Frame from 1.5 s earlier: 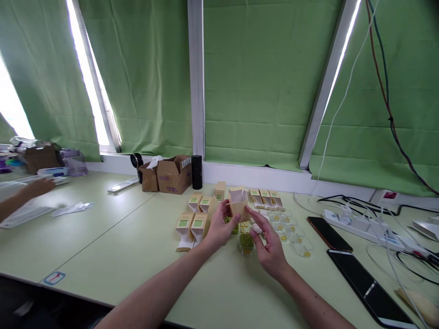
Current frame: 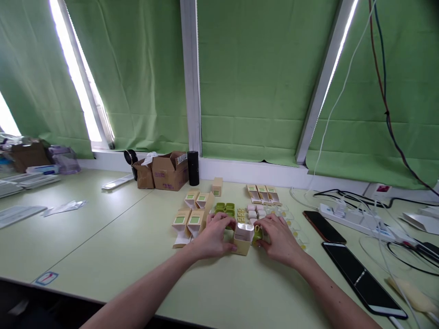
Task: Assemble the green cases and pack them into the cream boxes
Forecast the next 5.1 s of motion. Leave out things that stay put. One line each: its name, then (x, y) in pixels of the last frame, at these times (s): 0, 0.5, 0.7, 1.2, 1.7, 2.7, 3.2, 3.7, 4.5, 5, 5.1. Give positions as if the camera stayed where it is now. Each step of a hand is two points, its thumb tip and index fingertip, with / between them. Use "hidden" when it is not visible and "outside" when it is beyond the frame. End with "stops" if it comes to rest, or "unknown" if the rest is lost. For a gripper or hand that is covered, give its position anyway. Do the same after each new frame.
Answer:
assembled green and clear case: (257, 235) (257, 234) (257, 234) (257, 234) (255, 234) (256, 218) (249, 222) (246, 229) (242, 237) stops
left hand: (236, 252)/(237, 228) (235, 237)/(239, 231) (236, 236)/(243, 236) (235, 224)/(238, 217) (232, 225)/(235, 216) (234, 227)/(238, 214) (235, 227)/(239, 214) (234, 229)/(238, 214) stops
right hand: (262, 240)/(254, 229) (254, 241)/(250, 223) (253, 241)/(249, 223) (248, 242)/(247, 222) (253, 239)/(249, 224) (262, 223)/(260, 208) (253, 230)/(250, 214) (251, 234)/(246, 220) (248, 232)/(245, 236) (246, 232)/(242, 235) (245, 232)/(241, 236)

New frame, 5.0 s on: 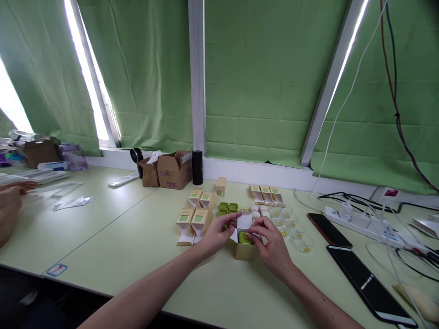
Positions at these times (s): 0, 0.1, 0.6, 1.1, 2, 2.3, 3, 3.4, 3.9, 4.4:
right hand: (250, 232)/(246, 235) (249, 232)/(245, 236) (249, 234)/(243, 238) (257, 225)/(251, 228) (255, 228)/(256, 222) (254, 229)/(255, 222) (253, 230)/(254, 222) (251, 229)/(252, 221) (249, 232)/(251, 221) (248, 233)/(250, 221)

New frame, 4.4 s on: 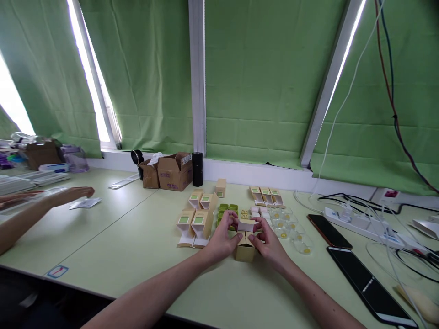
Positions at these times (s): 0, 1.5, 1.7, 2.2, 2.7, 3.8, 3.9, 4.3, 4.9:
left hand: (242, 237)/(238, 221) (237, 238)/(241, 237) (238, 239)/(241, 239) (237, 243)/(240, 244) (237, 245)/(237, 249) (233, 234)/(242, 232) (232, 234)/(241, 232) (231, 234)/(238, 234) (231, 234)/(237, 236)
right hand: (248, 234)/(250, 222) (254, 240)/(254, 243) (255, 241)/(254, 244) (255, 243)/(255, 248) (255, 246)/(256, 253) (257, 249)/(254, 246) (258, 248)/(255, 244) (260, 243)/(256, 237) (262, 242)/(256, 234)

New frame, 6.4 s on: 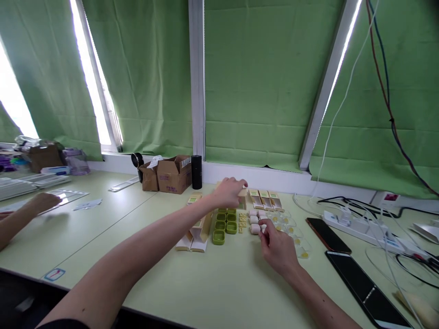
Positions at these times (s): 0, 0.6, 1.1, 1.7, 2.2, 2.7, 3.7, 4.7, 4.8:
cream cardboard box: (242, 194) hidden hidden hidden hidden hidden (229, 190) stops
green case lid: (218, 238) (218, 238) (218, 238) (218, 238) (218, 238) (218, 238) (220, 239) (245, 235) (245, 234)
left hand: (240, 202)/(246, 189) (230, 201)/(235, 192) (234, 208)/(236, 200) unknown
right hand: (263, 234)/(259, 228) (260, 236)/(256, 230) (258, 237)/(253, 230) (256, 237)/(251, 229) (256, 238)/(251, 230) (256, 239)/(251, 232) (254, 243)/(249, 240) (250, 242)/(247, 226) (250, 241)/(248, 226)

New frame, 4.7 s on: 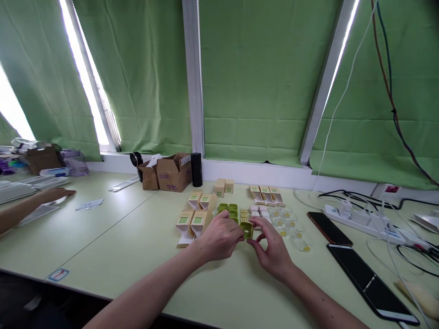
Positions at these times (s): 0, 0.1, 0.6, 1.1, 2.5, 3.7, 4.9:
green case lid: (246, 230) (246, 230) (247, 228) (247, 227) (249, 225) (235, 215) (237, 217)
small yellow ring piece: hidden hidden hidden hidden hidden (244, 227) (244, 237)
left hand: (242, 235)/(239, 240) (242, 235)/(242, 237) (241, 236)/(246, 223) (240, 233)/(245, 220) (239, 230)/(242, 233) (238, 225)/(236, 207) (239, 224)/(236, 209)
right hand: (252, 238)/(248, 222) (252, 237)/(249, 222) (253, 235)/(253, 220) (253, 233)/(252, 220) (252, 233)/(251, 220) (250, 238)/(241, 231) (252, 238)/(242, 240)

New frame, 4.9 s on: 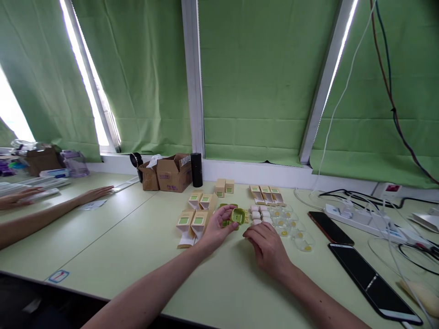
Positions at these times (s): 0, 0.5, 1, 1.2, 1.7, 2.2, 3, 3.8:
green case lid: (238, 217) (241, 220) (244, 224) (244, 225) stops
small yellow ring piece: (245, 237) (252, 229) (254, 225) (253, 225) (252, 230) (249, 231) hidden (250, 229)
left hand: (240, 224)/(237, 209) (244, 229)/(240, 213) (245, 234)/(242, 217) (246, 234)/(242, 217) (247, 237)/(245, 219) (250, 242)/(247, 222) (252, 244)/(248, 224) (248, 240)/(247, 221)
right hand: (253, 238)/(243, 240) (255, 227)/(250, 225) (259, 221)/(256, 227) (255, 225)/(253, 224) (252, 231)/(251, 228) (255, 231)/(250, 227) (253, 231)/(248, 234) (256, 237)/(249, 226)

